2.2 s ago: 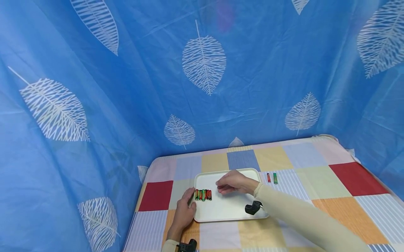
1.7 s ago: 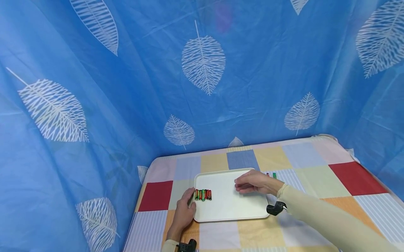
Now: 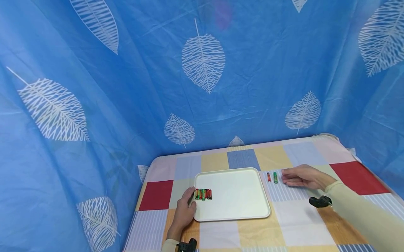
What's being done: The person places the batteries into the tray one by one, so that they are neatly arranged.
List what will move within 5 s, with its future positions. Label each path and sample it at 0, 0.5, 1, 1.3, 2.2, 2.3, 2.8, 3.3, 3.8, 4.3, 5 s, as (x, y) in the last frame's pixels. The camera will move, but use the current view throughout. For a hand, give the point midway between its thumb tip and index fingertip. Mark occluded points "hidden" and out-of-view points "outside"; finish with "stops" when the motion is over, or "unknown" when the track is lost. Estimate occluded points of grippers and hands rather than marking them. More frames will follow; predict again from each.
green battery: (275, 177) (275, 177) (275, 178) (276, 178) (260, 176) (256, 177) (241, 186) (225, 191) (216, 195) (213, 196) (213, 194)
right hand: (283, 174) (279, 176) (278, 179) (280, 179) (261, 175) (258, 177) (242, 185) (226, 190) (217, 195) stops

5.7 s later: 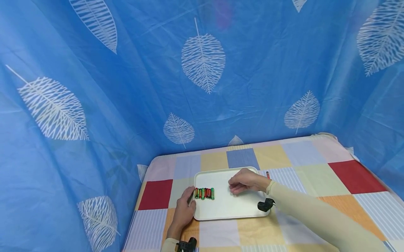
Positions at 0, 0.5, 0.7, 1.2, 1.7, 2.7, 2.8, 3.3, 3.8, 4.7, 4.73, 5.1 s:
red battery: (268, 175) (268, 175) (268, 175) (268, 175) (268, 175) (270, 178) (270, 177) (269, 176) (254, 178) (217, 189) (216, 189) (204, 190)
right hand: (230, 185) (255, 181) (268, 180) (283, 178) (277, 176) (271, 178) (271, 177) (269, 175) (254, 177) (217, 189) (216, 189) (204, 189)

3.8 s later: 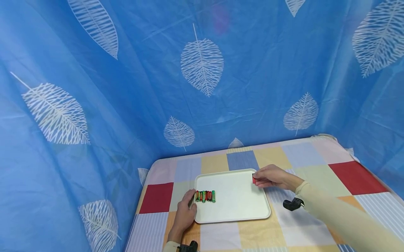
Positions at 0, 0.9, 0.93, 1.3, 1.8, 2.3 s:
red battery: (254, 179) (217, 191) (216, 191) (204, 192) stops
right hand: (254, 179) (218, 191) (216, 191) (205, 192) stops

